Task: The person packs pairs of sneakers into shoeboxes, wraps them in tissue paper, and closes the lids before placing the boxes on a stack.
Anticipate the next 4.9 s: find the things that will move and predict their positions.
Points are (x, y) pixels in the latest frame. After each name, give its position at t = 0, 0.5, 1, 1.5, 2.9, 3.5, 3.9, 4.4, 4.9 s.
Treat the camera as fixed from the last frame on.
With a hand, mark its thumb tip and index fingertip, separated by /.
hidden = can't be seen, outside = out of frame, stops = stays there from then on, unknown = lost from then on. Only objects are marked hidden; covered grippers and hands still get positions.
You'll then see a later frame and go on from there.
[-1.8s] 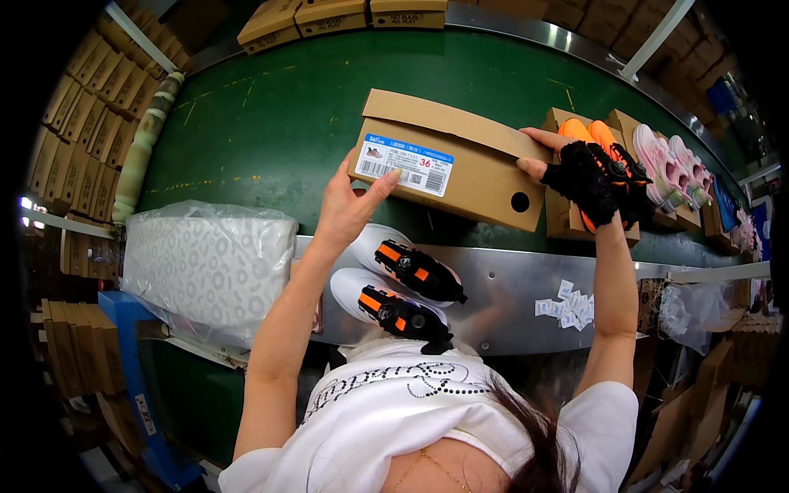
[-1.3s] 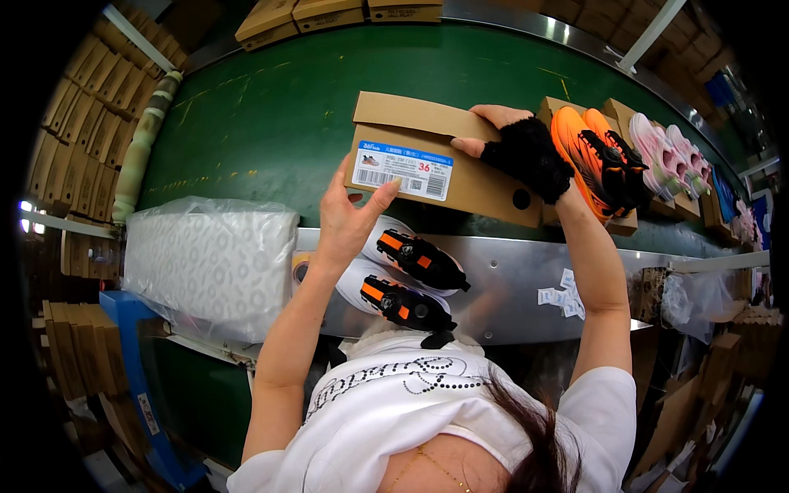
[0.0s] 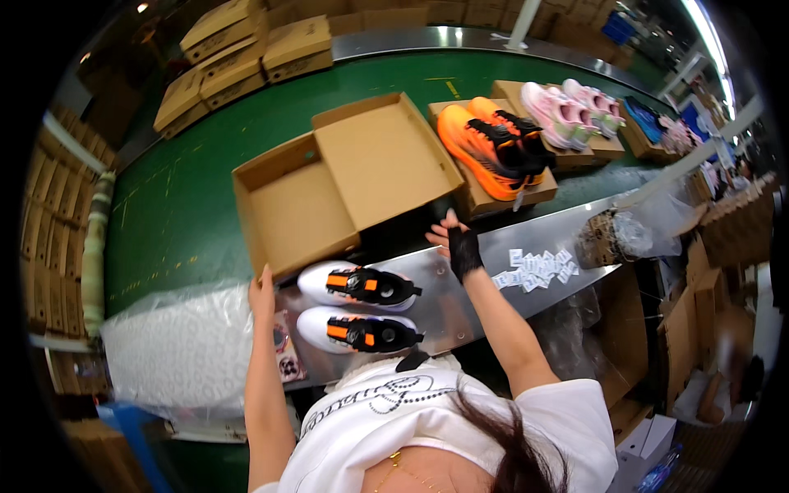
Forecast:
brown cardboard shoebox: (323, 197) (296, 194) stops
white sneaker with orange and blue trim: (357, 332) (357, 332) (357, 332) (357, 332) (269, 206) (256, 224) hidden hidden hidden
white sneaker with orange and blue trim: (357, 286) (357, 286) (357, 286) (357, 286) (357, 286) (357, 286) (369, 286) (314, 253) (320, 281)
small white desiccant packet: hidden (491, 274) (269, 232) hidden hidden hidden hidden hidden hidden
patterned white tissue paper sheet: hidden hidden (177, 348) (218, 226) (272, 190) (277, 179) (306, 174) stops
left hand: (266, 267)/(266, 274) (230, 356)/(214, 352) (178, 362)/(183, 364) (297, 179)/(281, 158) (219, 183)/(188, 172) (221, 233)/(210, 217) (325, 229)/(306, 195) (303, 270)/(282, 228) (302, 289)/(297, 233)
right hand: (449, 212)/(442, 218) (494, 275)/(493, 269) (324, 266)/(311, 257) (332, 171)/(339, 167) (292, 227)/(296, 223) (376, 207)/(371, 188) (435, 277)/(433, 276) (356, 229)/(349, 244) (316, 232)/(311, 232)

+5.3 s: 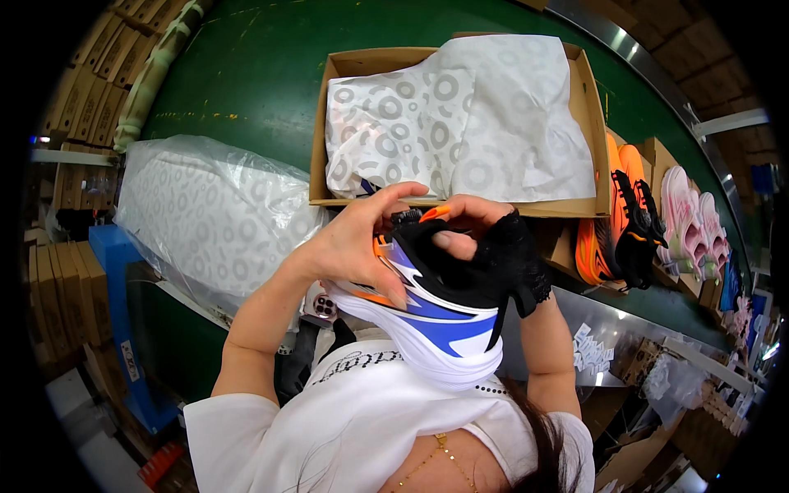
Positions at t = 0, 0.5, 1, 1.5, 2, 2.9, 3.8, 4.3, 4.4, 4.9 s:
brown cardboard shoebox: (429, 129) (429, 129) (441, 114) (406, 130) (384, 149) (205, 369) (211, 451) hidden hidden hidden
white sneaker with orange and blue trim: (425, 296) (431, 270) (431, 119) hidden hidden hidden hidden hidden hidden hidden
brown cardboard shoebox: (592, 240) (592, 240) (592, 240) (592, 240) (592, 240) (592, 240) (592, 240) (624, 217) (654, 244) (653, 257)
orange and black sneaker: (607, 219) (607, 219) (607, 219) (607, 219) (607, 219) (605, 218) (446, 325) stops
orange and black sneaker: (640, 212) (640, 212) (640, 212) (640, 212) (640, 212) (642, 203) (478, 269) (463, 275) stops
left hand: (399, 311)/(422, 192) (411, 258)/(414, 166) (415, 110)/(418, 120) (347, 146)/(350, 154) (281, 147)/(329, 148) (198, 391)/(211, 376) (479, 253)/(458, 236) (561, 201)/(550, 145) (585, 225)/(569, 171) (479, 180)/(471, 158)
right hand: (441, 232)/(435, 225) (459, 209)/(446, 213) (493, 189)/(494, 182) (470, 203)/(447, 176) (557, 195)/(572, 158) (604, 254)/(622, 246) (493, 368)/(499, 342) (578, 299)/(595, 280) (584, 281)/(606, 258) (646, 308)/(647, 297)

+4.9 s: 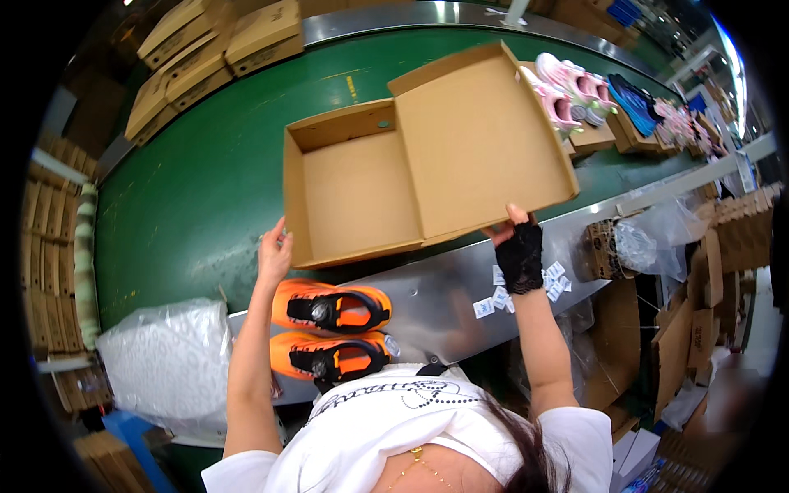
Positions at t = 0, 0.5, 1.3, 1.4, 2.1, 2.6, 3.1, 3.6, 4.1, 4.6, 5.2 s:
brown cardboard shoebox: (388, 179) (242, 262) (242, 262) (242, 262) (242, 262) (242, 262) (242, 262) (242, 262) (242, 262) (242, 262) (299, 189)
orange and black sneaker: (328, 356) (328, 356) (328, 356) (328, 356) (328, 356) (317, 356) (297, 203) hidden hidden hidden hidden
orange and black sneaker: (330, 307) (330, 307) (330, 307) (330, 307) (330, 307) (330, 307) (330, 307) (330, 307) (331, 307) (262, 219) (276, 178)
patterned white tissue paper sheet: hidden (172, 370) (151, 358) (146, 357) (230, 216) (335, 185) (287, 203) (267, 202) (257, 224) stops
left hand: (290, 232)/(280, 219) (200, 344)/(196, 343) (132, 325)/(143, 323) (137, 308)/(147, 306) (220, 238)/(204, 238) (243, 249)/(246, 247) (239, 255)/(235, 256) (317, 249)/(307, 230) (319, 330)/(291, 291) (246, 247)/(239, 226) (216, 238)/(236, 225)
right hand: (503, 211)/(504, 199) (492, 280)/(488, 273) (277, 320)/(264, 276) (265, 329)/(251, 282) (564, 199)/(552, 192) (357, 359)/(356, 357) (297, 221)/(304, 210) (419, 209)/(438, 179) (376, 301)/(376, 284) (375, 305)/(368, 282) (385, 244)/(393, 214)

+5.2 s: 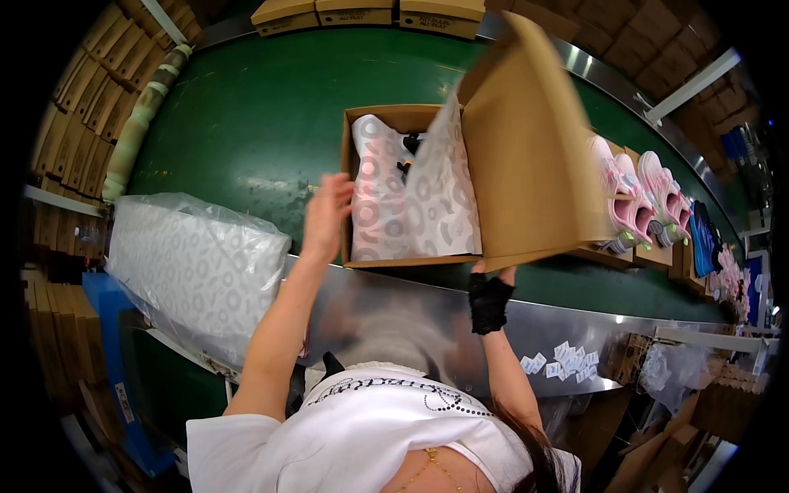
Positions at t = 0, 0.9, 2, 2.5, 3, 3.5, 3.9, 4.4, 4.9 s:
brown cardboard shoebox: (450, 182) (396, 182) (260, 308) (428, 350) (448, 334) (454, 324) (476, 336) (468, 320) (453, 375)
left hand: (325, 177)/(344, 174) (330, 200)/(357, 206) (197, 359)/(235, 328) (350, 342)/(364, 322) (356, 321)/(355, 305) (336, 222)/(331, 226) (383, 325)/(407, 310) (370, 289)/(390, 278) (339, 348)/(347, 304)
right hand: (475, 265)/(497, 243) (490, 230)/(471, 196) (392, 354)/(382, 348) (484, 360)/(512, 329) (501, 354)/(517, 325) (484, 362)/(471, 357) (481, 355)/(481, 340) (503, 338)/(513, 309) (488, 376)/(513, 340)

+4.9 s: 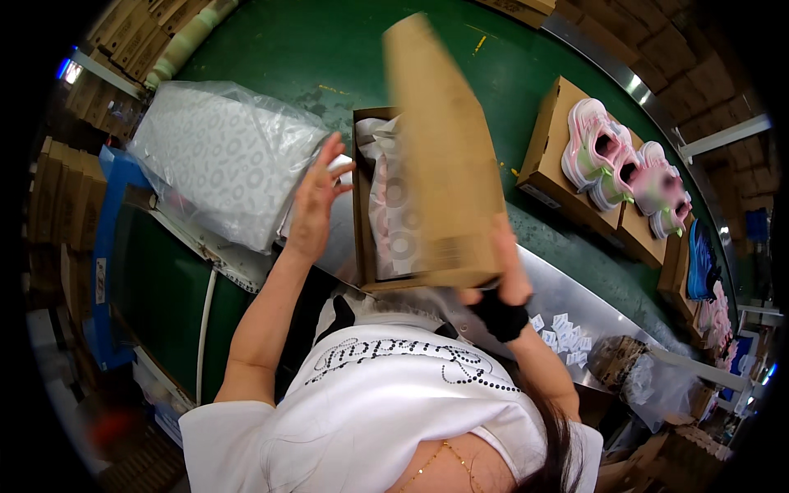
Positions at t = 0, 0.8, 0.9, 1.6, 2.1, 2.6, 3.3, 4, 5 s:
brown cardboard shoebox: (425, 197) (486, 175) (496, 168) (496, 168) (496, 168) (496, 168) (512, 173) (463, 202) (415, 193)
orange and black sneaker: hidden (491, 220) (491, 220) (470, 162) (505, 139) (545, 175) (494, 170) hidden hidden
patterned white tissue paper sheet: (390, 197) (436, 158) (450, 142) (528, 151) (548, 158) (567, 170) (542, 149) hidden hidden
left hand: (327, 169)/(347, 150) (417, 173)/(417, 167) (479, 164)/(474, 154) (477, 165)/(459, 174) (470, 186)/(443, 145) (465, 241)/(445, 172) (482, 188)/(481, 198) (363, 108)/(359, 127) (298, 211)/(336, 203)
right hand: (462, 273)/(495, 230) (423, 260)/(421, 241) (414, 234)/(405, 215) (517, 182)/(550, 167) (569, 180)/(582, 167) (561, 193)/(573, 179) (552, 226)/(573, 208) (491, 283)/(485, 263) (560, 349)/(574, 311)

